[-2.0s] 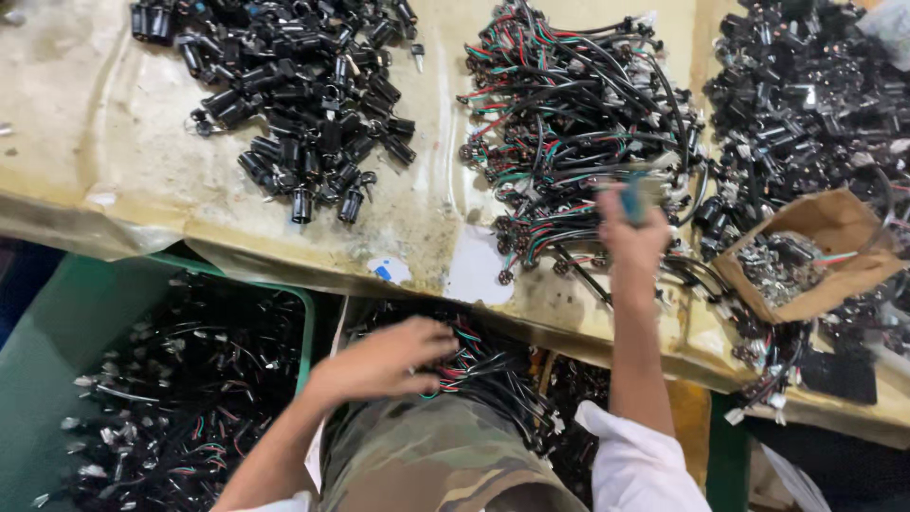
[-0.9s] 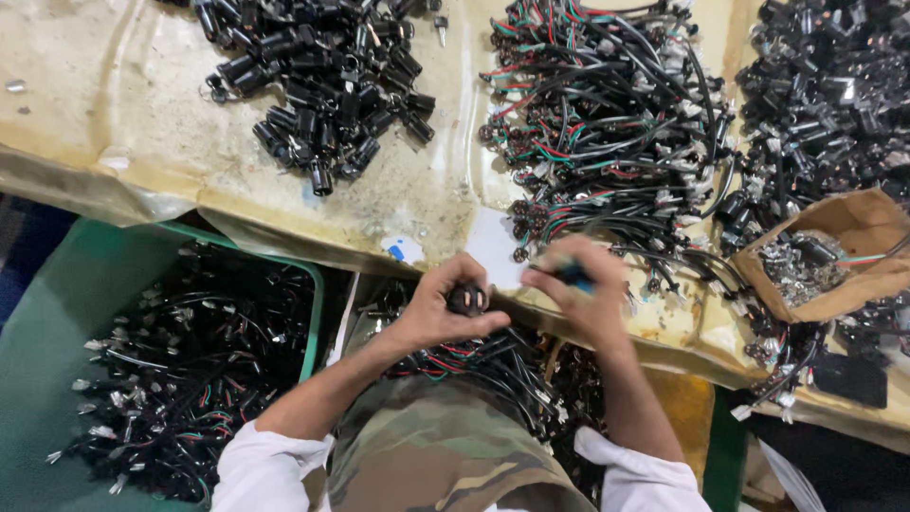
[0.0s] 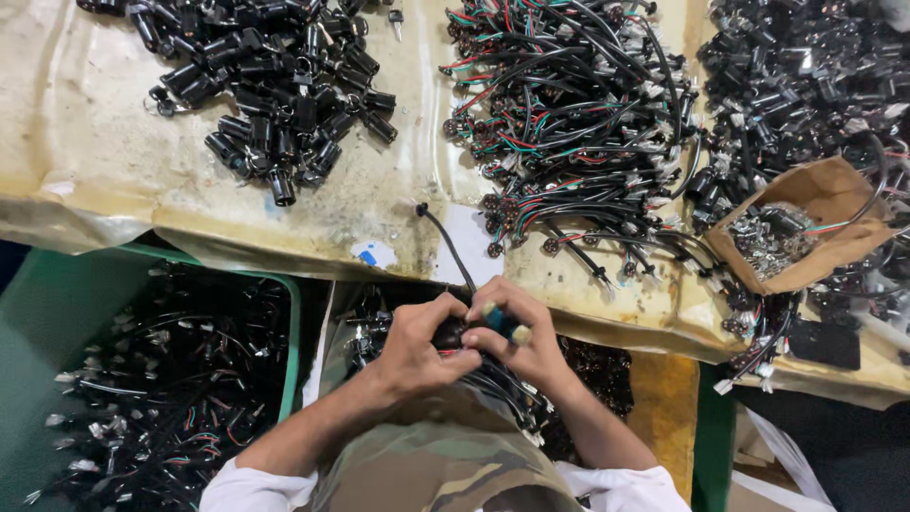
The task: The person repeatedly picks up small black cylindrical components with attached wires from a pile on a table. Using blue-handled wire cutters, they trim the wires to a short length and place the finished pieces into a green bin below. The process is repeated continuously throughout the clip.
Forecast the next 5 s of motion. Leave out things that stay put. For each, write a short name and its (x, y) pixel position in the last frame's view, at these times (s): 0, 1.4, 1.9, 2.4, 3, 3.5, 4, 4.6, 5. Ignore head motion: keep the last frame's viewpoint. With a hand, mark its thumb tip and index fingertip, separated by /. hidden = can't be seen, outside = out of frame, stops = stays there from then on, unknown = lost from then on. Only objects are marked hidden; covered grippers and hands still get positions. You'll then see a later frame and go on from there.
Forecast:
blue-handled wire cutters: (502, 323) (530, 145) (481, 128) (481, 130) (499, 130) (495, 125) (495, 138) (485, 114) (592, 71)
black cylindrical component: hidden hidden hidden hidden hidden hidden hidden (407, 75) (398, 187)
bunch of black cylindrical components: hidden hidden hidden outside outside outside (360, 57) (315, 141) (315, 141)
left hand: (471, 352)/(459, 321) (420, 370)/(448, 348) (374, 170)/(355, 128) (346, 93)/(296, 52) outside outside (398, 77)/(390, 60) (415, 103)/(412, 68) (405, 213)/(402, 175)
right hand: (466, 339)/(478, 318) (514, 160)/(524, 147) (484, 127)/(494, 115) (473, 131)/(485, 118) (494, 126)/(502, 112) (488, 119)/(500, 110) (489, 137)/(500, 126) (499, 131)/(505, 112) (559, 79)/(560, 84)

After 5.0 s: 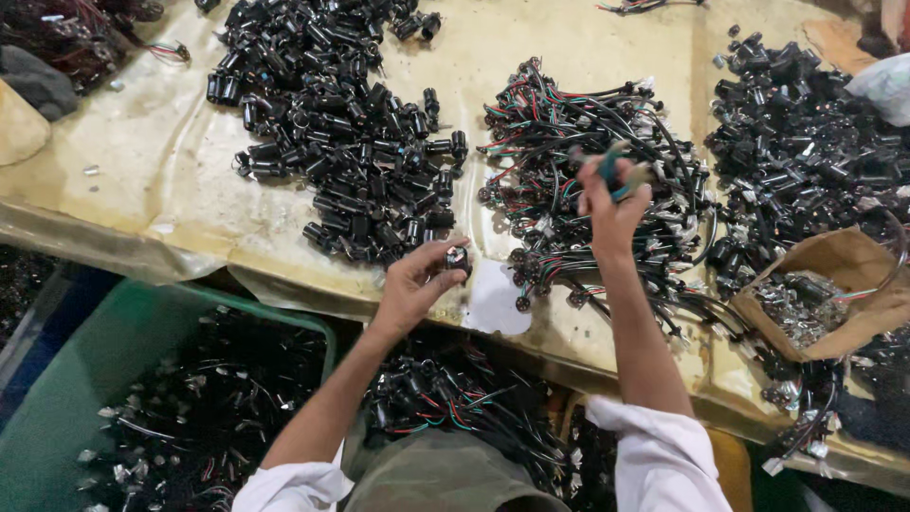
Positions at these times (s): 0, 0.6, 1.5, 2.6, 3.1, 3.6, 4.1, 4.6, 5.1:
blue-handled wire cutters: (619, 172) (489, 320) (518, 393) (541, 289) (501, 328) (500, 337) (535, 395) (533, 409) (519, 374)
black cylindrical component: (456, 257) (459, 304) (472, 404) hidden hidden hidden hidden hidden hidden
black cylindrical component: hidden (439, 274) (439, 274) (439, 274) (445, 276) (464, 346) (493, 415) (486, 428) (473, 390)
black cable with colored wires: hidden hidden hidden hidden (584, 305) (592, 311) (500, 330) (489, 347) (484, 322)
left hand: (461, 279)/(461, 248) (448, 308)/(472, 306) (488, 431)/(490, 411) (449, 461)/(472, 424) (457, 289)/(451, 264) (489, 365)/(476, 337) (509, 434)/(508, 420) (505, 462)/(502, 449) (490, 408)/(484, 393)
right hand: (591, 178)/(592, 182) (497, 339)/(499, 307) (487, 394)/(492, 383) (533, 279)/(536, 263) (496, 339)/(501, 320) (504, 342)/(514, 323) (509, 428)/(517, 400) (502, 453)/(507, 420) (487, 381)/(494, 382)

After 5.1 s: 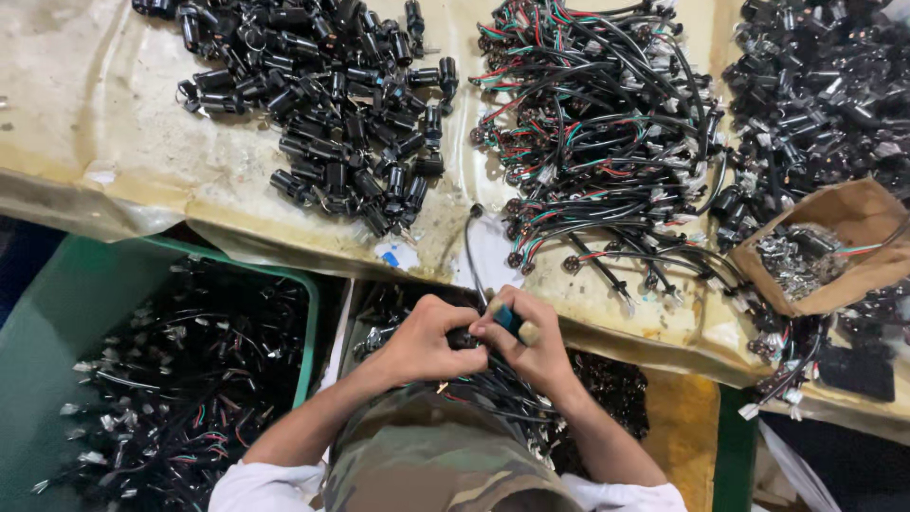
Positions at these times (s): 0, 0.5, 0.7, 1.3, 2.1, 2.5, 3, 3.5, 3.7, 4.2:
blue-handled wire cutters: (509, 320) (534, 324) (537, 320) (750, 485) (518, 294) (494, 262) (502, 249) (482, 257) (479, 261) (566, 312)
black cylindrical component: hidden hidden hidden hidden hidden (528, 62) (477, 131) (433, 190) (436, 230) (470, 313)
black cable with colored wires: (472, 265) (475, 268) (478, 270) (686, 440) hidden hidden hidden hidden hidden hidden
black cable with colored wires: hidden hidden hidden hidden hidden hidden (597, 235) (580, 236) (577, 228) (501, 349)
left hand: (479, 355)/(472, 339) (487, 344)/(481, 330) (493, 347)/(486, 339) (369, 217)/(360, 194) (379, 241)/(387, 202) (541, 88)/(545, 39) (492, 184)/(507, 162) (455, 208)/(453, 182) (439, 230)/(453, 231) (484, 331)/(496, 306)
right hand: (475, 328)/(483, 328) (501, 334)/(507, 320) (504, 333)/(508, 319) (704, 455)/(719, 455) (513, 293)/(510, 276) (494, 278)/(497, 251) (488, 260)/(497, 247) (471, 268)/(494, 253) (477, 277)/(490, 260) (508, 315)/(528, 297)

